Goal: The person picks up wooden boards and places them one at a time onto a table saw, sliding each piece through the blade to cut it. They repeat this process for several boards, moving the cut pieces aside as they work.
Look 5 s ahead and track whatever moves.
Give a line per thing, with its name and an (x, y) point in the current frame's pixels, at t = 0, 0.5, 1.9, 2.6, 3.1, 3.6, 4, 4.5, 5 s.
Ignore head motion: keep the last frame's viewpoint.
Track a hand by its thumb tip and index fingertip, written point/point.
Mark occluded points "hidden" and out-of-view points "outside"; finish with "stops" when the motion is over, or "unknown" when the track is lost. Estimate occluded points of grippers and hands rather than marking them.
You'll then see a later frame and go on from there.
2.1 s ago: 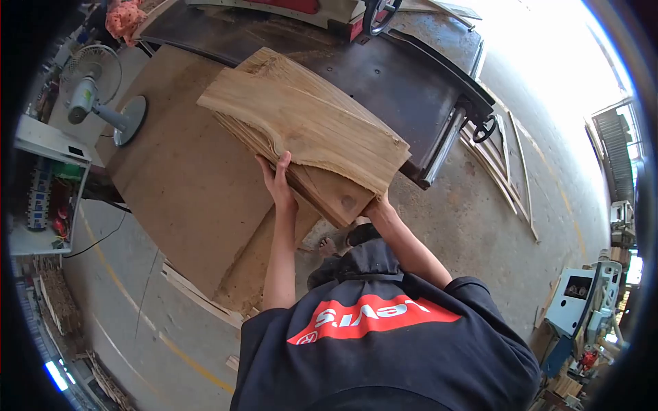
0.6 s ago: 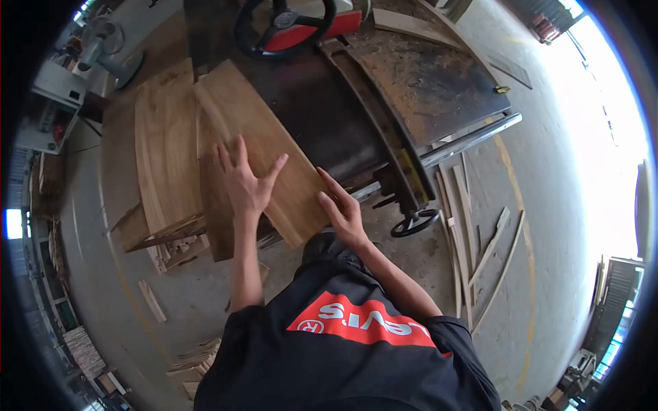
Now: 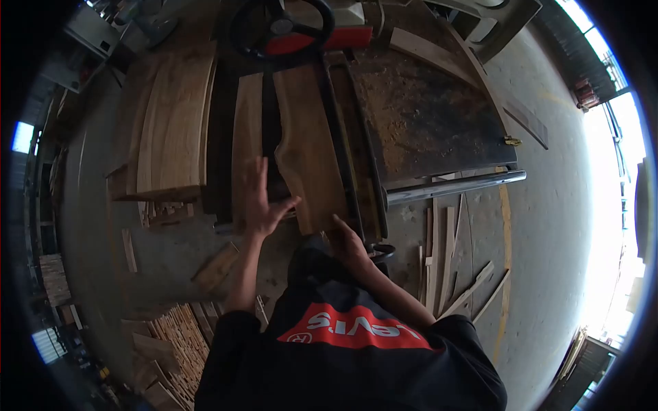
wavy-edged wooden board: (311, 149) (313, 142) (309, 96) (305, 90) (308, 91) (307, 84) stops
narrow tapered wooden board: (247, 139) (247, 139) (247, 139) (247, 139) (247, 139) (247, 139) (247, 139) (254, 151) (313, 209)
left hand: (301, 200)/(265, 161) (330, 198)/(311, 179) (312, 119)/(300, 111) (326, 125)/(301, 114) (312, 114)/(297, 113) unknown
right hand: (330, 225)/(327, 218) (402, 216)/(393, 217) (389, 222)/(391, 241) (389, 223)/(392, 232) (392, 224)/(389, 233) unknown

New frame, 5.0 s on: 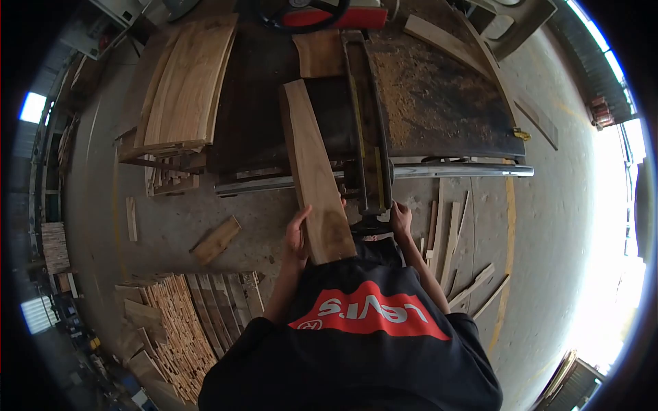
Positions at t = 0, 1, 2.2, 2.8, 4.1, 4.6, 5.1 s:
narrow tapered wooden board: (315, 173) (321, 137) (336, 112) (332, 103) (320, 41) (293, 32) (293, 32)
wide pale wooden board: (193, 80) (193, 80) (193, 80) (193, 80) (193, 80) (195, 81) (215, 92)
left hand: (307, 203)/(330, 198) (324, 166)/(311, 179) (349, 166)/(329, 140) (343, 156)/(328, 138) (333, 70)/(323, 60) (200, 80)/(160, 82) (196, 133)/(164, 151)
right hand: (391, 198)/(390, 206) (394, 197)/(389, 205) (402, 196)/(392, 207) (396, 199)/(389, 206) (405, 207)/(397, 209) (404, 217)/(404, 214) (406, 212)/(400, 212)

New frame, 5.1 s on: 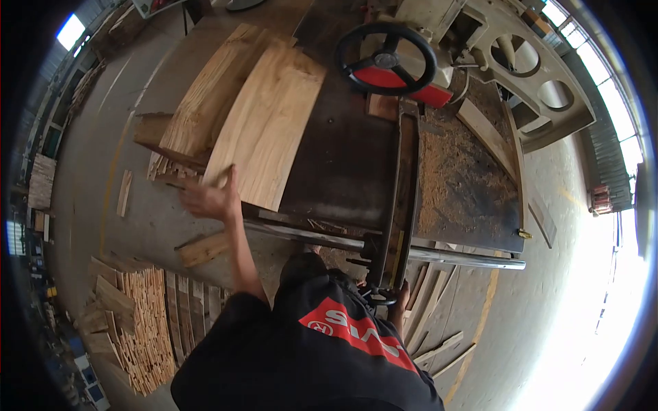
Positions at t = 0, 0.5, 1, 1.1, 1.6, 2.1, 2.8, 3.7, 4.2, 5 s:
wide pale wooden board: (267, 123) (272, 153) (321, 194) (332, 213) (346, 207) (369, 144) (363, 113) (368, 104) (368, 104) hidden
wide knotty wooden board: (211, 90) (211, 90) (211, 90) (211, 90) (211, 90) (211, 90) (211, 90) (269, 112) (318, 218) (313, 211)
left hand: (237, 162)/(197, 168) (254, 218)/(249, 210) (301, 284)/(300, 273) (308, 290)/(313, 278) (336, 280)/(326, 236) (362, 214)/(351, 161) (351, 150)/(338, 117) (239, 158)/(231, 156) (279, 233)/(280, 231) (318, 225)/(307, 220)
right hand: (404, 281)/(398, 279) (401, 274)/(394, 276) (395, 269)/(390, 269) (397, 269)/(390, 270) (397, 269)/(388, 272) (391, 279)/(389, 274) (404, 288)/(401, 283) (404, 276)/(395, 277) (401, 272)/(392, 271) (399, 270)/(391, 271)

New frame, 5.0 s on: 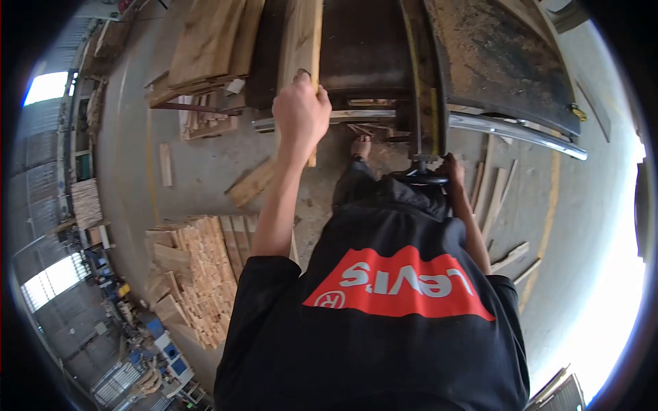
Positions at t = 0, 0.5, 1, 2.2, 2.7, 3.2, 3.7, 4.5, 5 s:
wide knotty wooden board: (300, 62) (326, 69) (365, 32) outside outside outside hidden hidden hidden
brown wooden board: (204, 39) (204, 39) (204, 39) (204, 39) (226, 27) (320, 67) (380, 37) outside outside
left hand: (320, 84)/(307, 84) (335, 111)/(296, 95) (368, 87)/(337, 68) (251, 9)/(210, 1) (248, 47)/(207, 36) (344, 110)/(295, 82) (384, 96)/(354, 73) (370, 16)/(346, 7) (250, 7)/(202, 3)
right hand: (448, 151)/(440, 153) (448, 150)/(437, 152) (438, 164)/(438, 155) unknown

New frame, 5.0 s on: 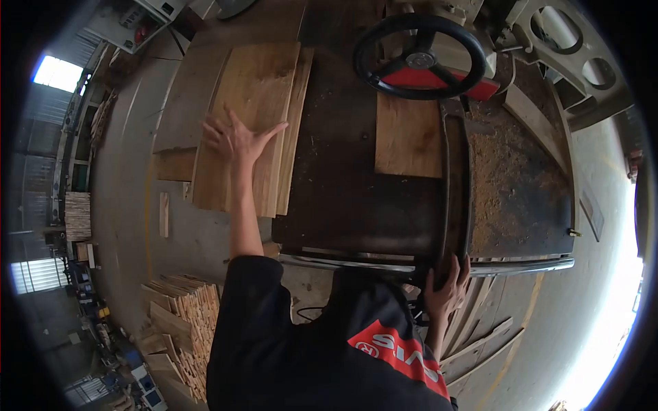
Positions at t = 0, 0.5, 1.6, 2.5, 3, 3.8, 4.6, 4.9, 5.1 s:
wide golden wooden board: (247, 125) (265, 155) (318, 237) (394, 200) (409, 152) (402, 112) (402, 112) (402, 112) hidden
straight-grained wooden board: hidden hidden (226, 127) (226, 127) (226, 127) (226, 127) (315, 199) (383, 221) (416, 210)
left hand: (286, 125)/(229, 102) (285, 166)/(225, 148) (304, 322)/(294, 313) (384, 251)/(355, 234) (403, 177)/(377, 161) (294, 133)/(240, 108) (340, 232)/(296, 203) (390, 258)/(369, 235) (416, 247)/(401, 225)

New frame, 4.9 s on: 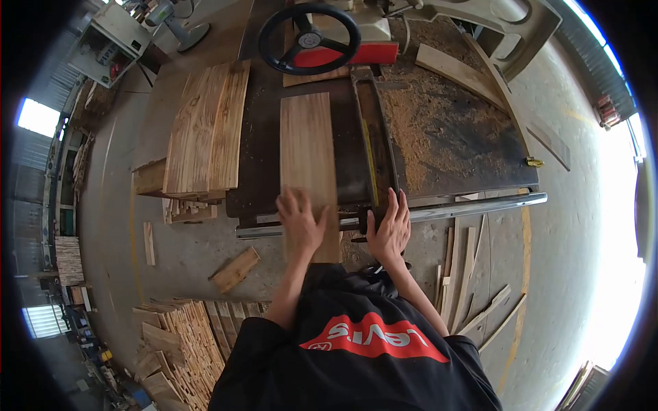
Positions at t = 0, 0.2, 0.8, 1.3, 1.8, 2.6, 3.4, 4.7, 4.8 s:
straight-grained wooden board: (308, 173) (337, 158) (334, 122) (322, 108) (319, 86) (319, 86) hidden hidden hidden
knotty wooden board: (193, 128) (193, 128) (193, 128) (193, 128) (193, 128) (273, 172) (333, 138) (321, 97) (321, 97)
narrow pale wooden board: (228, 125) (228, 125) (228, 125) (228, 125) (228, 125) (228, 125) (228, 125) (237, 126) (245, 132)
left hand: (326, 207)/(301, 189) (350, 195)/(329, 175) (341, 136)/(323, 123) (341, 104)/(314, 93) (212, 140)/(176, 129) (304, 206)/(249, 184) (343, 155)/(304, 146) (254, 135)/(225, 130) (261, 140)/(236, 141)

